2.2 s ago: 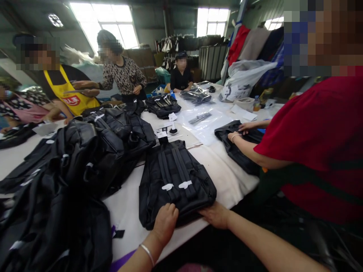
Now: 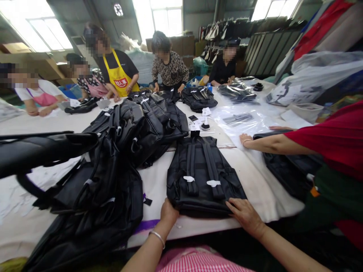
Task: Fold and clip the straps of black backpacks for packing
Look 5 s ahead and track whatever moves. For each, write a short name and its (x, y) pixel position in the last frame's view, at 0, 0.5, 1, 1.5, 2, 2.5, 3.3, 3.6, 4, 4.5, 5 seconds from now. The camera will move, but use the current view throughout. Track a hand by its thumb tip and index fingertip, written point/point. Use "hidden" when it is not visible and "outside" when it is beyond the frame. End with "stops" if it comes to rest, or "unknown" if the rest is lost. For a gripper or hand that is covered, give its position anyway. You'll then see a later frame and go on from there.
white serrated strap tie: (213, 183) (213, 183) (213, 183) (213, 183) (213, 183) (213, 183) (213, 183) (213, 183) (213, 183) (203, 176) (219, 146)
right hand: (233, 210)/(226, 204) (240, 205)/(228, 197) (239, 198)/(229, 194) (238, 200)/(227, 195) (236, 210)/(223, 199) (225, 217)/(213, 207) (217, 219)/(205, 209) (231, 179)/(227, 173) (221, 186)/(215, 174) (216, 182)/(207, 177) (224, 143)/(224, 144)

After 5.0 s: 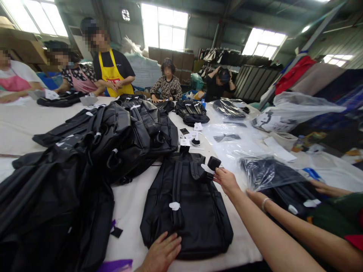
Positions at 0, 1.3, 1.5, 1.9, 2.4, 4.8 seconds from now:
black backpack: (185, 202) (188, 204) (188, 204) (188, 203) (187, 203) (191, 182)
white serrated strap tie: (209, 171) (207, 182) (205, 181) (208, 181) (194, 212) (200, 170)
left hand: (171, 255)/(182, 248) (172, 257)/(183, 249) (173, 259)/(183, 250) (175, 254)/(183, 249) (175, 268)/(183, 251) (188, 190)/(189, 189)
right hand: (215, 168)/(214, 169) (217, 184)/(214, 181) (217, 183)/(214, 181) (220, 183)/(217, 181) (211, 237)/(205, 222) (206, 169)/(202, 172)

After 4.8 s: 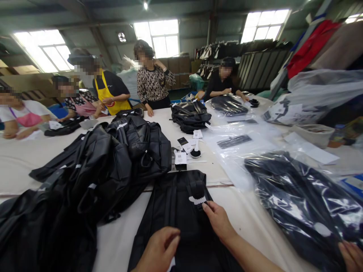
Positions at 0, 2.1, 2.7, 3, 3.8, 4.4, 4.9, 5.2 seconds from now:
black backpack: (183, 227) (172, 221) (180, 228) (177, 225) (188, 266) (187, 265) (183, 252) (185, 257)
white serrated strap tie: (197, 199) (202, 220) (226, 254) (223, 253) outside (250, 260) outside outside
left hand: (178, 242)/(180, 238) (193, 218)/(193, 218) (194, 214)/(192, 217) (194, 216)/(194, 217) (202, 243)/(209, 235) (209, 243)/(209, 242) outside unknown
right hand: (203, 203)/(199, 205) (224, 212)/(218, 214) (215, 224)/(213, 226) (206, 231)/(207, 236) outside/(216, 270) (242, 227)/(243, 240) outside unknown

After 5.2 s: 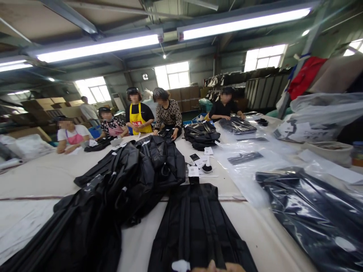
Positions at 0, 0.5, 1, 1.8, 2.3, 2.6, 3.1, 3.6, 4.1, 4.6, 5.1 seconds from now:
black backpack: (201, 245) (203, 255) (202, 250) (204, 246) (199, 249) (199, 249) (197, 249) stops
white serrated strap tie: outside outside (219, 245) outside outside (193, 269) outside (199, 271) (200, 271) outside outside

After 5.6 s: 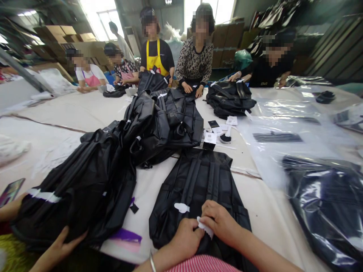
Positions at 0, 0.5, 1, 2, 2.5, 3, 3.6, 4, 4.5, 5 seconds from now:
black backpack: (200, 202) (200, 203) (204, 205) (199, 212) (195, 205) (195, 200) (197, 202) (198, 201) (198, 202) (195, 204)
white serrated strap tie: (205, 227) (206, 226) (211, 228) (216, 235) (219, 238) stops
white serrated strap tie: (182, 207) (182, 207) (182, 207) (179, 198) (194, 178) (194, 179) (178, 206) (182, 210) (183, 208) (213, 201)
left hand: (204, 230)/(208, 236) (205, 233)/(208, 239) (210, 217)/(209, 232) (185, 214)/(179, 193) (184, 181)/(184, 176) (182, 179)/(183, 181) (177, 218)/(180, 210) (179, 220)/(180, 212) (174, 206)/(177, 212) (173, 214)/(175, 199)
right hand: (202, 220)/(201, 222) (200, 207)/(201, 211) (211, 225)/(215, 236) (187, 233)/(183, 204) (204, 167)/(197, 175) (206, 167)/(196, 175) (187, 216)/(182, 210) (186, 214)/(183, 211) (186, 214)/(184, 213) (211, 193)/(212, 192)

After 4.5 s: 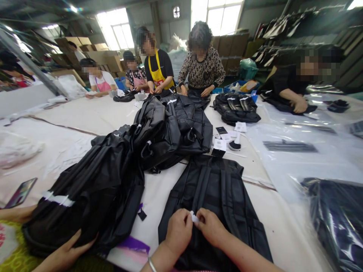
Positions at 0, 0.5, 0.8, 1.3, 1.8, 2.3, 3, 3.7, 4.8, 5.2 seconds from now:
black backpack: (212, 212) (210, 214) (213, 215) (213, 220) (214, 223) (212, 222) (215, 220) (215, 216) stops
white serrated strap tie: (193, 217) (228, 212) (227, 242) (234, 189) (229, 179) (214, 195) (216, 207) (216, 238) (211, 230) (219, 246)
left hand: (187, 214)/(190, 221) (187, 223)/(188, 206) (193, 233)/(207, 230) (197, 239)/(208, 258) (191, 197)/(190, 191) (201, 192)/(202, 201) (187, 189)/(199, 208) (184, 194)/(198, 212) (191, 198)/(201, 208) (192, 211)/(198, 214)
right hand: (199, 223)/(197, 223) (228, 203)/(228, 201) (209, 222)/(212, 227) (224, 158)/(230, 168) (220, 152)/(225, 157) (200, 171)/(208, 178) (198, 178)/(202, 183) (190, 205)/(193, 211) (193, 196)/(200, 204) (199, 199)/(198, 213)

